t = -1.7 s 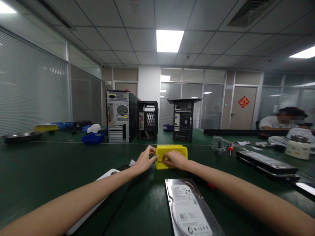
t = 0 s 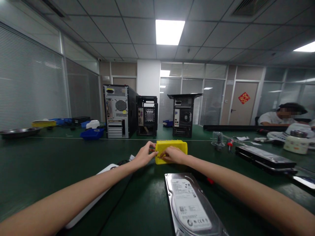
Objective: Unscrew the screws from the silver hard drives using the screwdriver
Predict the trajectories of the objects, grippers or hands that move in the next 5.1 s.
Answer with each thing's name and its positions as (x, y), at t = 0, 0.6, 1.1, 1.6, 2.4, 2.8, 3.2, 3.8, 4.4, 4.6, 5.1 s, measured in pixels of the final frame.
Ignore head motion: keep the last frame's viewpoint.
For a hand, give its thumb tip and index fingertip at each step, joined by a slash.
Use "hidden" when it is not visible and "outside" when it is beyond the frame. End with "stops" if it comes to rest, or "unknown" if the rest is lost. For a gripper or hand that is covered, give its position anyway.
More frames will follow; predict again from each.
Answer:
left hand: (158, 153)/(156, 149) (158, 153)/(156, 149) (159, 154)/(156, 150) (159, 154)/(156, 150) (158, 154)/(156, 150) (159, 154)/(156, 150) (159, 147)/(155, 141) (167, 153)/(166, 153) (171, 157)/(169, 160) stops
right hand: (163, 158)/(162, 156) (162, 160)/(161, 157) (162, 160)/(161, 158) (163, 160)/(162, 158) (163, 161)/(162, 159) (162, 162)/(162, 160) (173, 167)/(172, 169) (222, 231)/(221, 232) outside/(224, 235) outside/(224, 235) (225, 233)/outside

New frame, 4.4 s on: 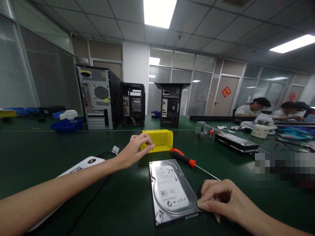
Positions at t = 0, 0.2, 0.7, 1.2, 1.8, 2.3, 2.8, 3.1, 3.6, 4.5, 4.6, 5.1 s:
left hand: (154, 146)/(152, 149) (155, 147)/(153, 150) (154, 148)/(152, 151) (155, 150)/(153, 152) (157, 153)/(155, 155) outside/(193, 192) outside/(192, 192) outside/(192, 191) (166, 235)/(193, 191) (168, 235)/(191, 185) (169, 235)/(190, 186) outside/(191, 186)
right hand: (199, 212)/(199, 210) (199, 213)/(199, 211) (199, 210)/(196, 212) (200, 208)/(193, 209) (200, 203)/(192, 203) (202, 206)/(197, 207) (200, 206)/(201, 215) (200, 206)/(197, 212) (197, 206)/(200, 206) (194, 191)/(189, 193) (193, 196)/(191, 197) (193, 213)/(196, 208)

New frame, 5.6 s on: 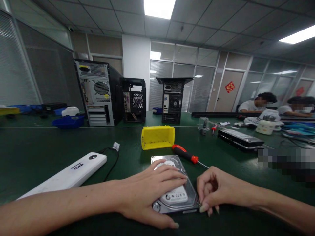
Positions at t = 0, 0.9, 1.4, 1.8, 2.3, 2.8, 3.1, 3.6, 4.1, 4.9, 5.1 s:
red and black screwdriver: (193, 159) (193, 159) (193, 159) (193, 159) (193, 159) (193, 159) (193, 159) (193, 159) (193, 159) (216, 141) (206, 141)
left hand: outside/(192, 182) (174, 235)/(191, 184) (175, 234)/(192, 183) (175, 230)/(192, 182) (174, 230)/(194, 183) (174, 232)/(193, 183) (174, 229)/(194, 185) (175, 227)/(200, 190) (176, 226)/(204, 197) (170, 214)/(207, 202) (171, 215)/(207, 202)
right hand: (201, 212)/(201, 207) (205, 212)/(199, 202) (208, 216)/(199, 200) (216, 223)/(199, 198) (220, 222)/(198, 202) (218, 221)/(197, 205) (222, 218)/(197, 205) (223, 215)/(198, 200) (175, 153)/(175, 142) (225, 113)/(206, 97) (212, 118)/(196, 103)

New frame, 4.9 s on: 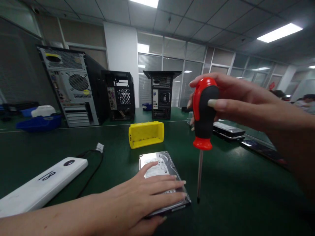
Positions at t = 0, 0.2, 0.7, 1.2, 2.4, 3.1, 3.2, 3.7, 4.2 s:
red and black screwdriver: (203, 136) (192, 137) (191, 139) (192, 142) (203, 145) (196, 146) (196, 146) (194, 150) (191, 149)
left hand: (157, 218)/(195, 200) (158, 218)/(195, 200) (158, 220)/(193, 203) (167, 234)/(195, 210) (189, 217)/(193, 193) (195, 220)/(195, 203) (194, 219)/(194, 203) stops
right hand: (211, 104)/(191, 87) (198, 111)/(181, 95) (196, 113)/(180, 99) (197, 117)/(183, 100) (201, 126)/(193, 106) (197, 107)/(189, 100) (195, 107)/(191, 101) (197, 97)/(182, 102) (199, 98)/(180, 96)

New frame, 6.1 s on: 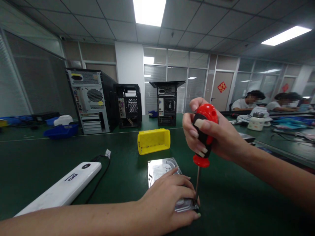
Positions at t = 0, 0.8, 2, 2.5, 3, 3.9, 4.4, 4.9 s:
red and black screwdriver: (202, 155) (192, 157) (205, 158) (198, 157) (201, 160) (198, 157) (201, 157) (206, 159)
right hand: (200, 123)/(194, 112) (201, 106)/(182, 111) (212, 106)/(202, 120) (200, 107)/(187, 114) (210, 103)/(190, 113) (200, 107)/(187, 115) (206, 100)/(191, 116) (203, 109)/(203, 122)

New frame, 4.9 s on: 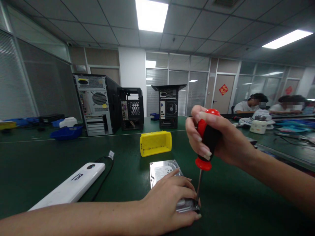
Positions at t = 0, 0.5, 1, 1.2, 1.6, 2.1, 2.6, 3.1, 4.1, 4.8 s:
red and black screwdriver: (204, 158) (199, 156) (200, 155) (197, 154) (202, 156) (196, 155) (198, 153) (199, 155) (203, 155) (197, 156)
right hand: (201, 113)/(202, 125) (202, 110)/(192, 120) (205, 104)/(191, 116) (200, 110)/(184, 118) (194, 122)/(194, 118) (196, 112)/(183, 119) (195, 119)/(184, 113) (202, 106)/(189, 119) (196, 118)/(196, 118) (196, 113)/(189, 120)

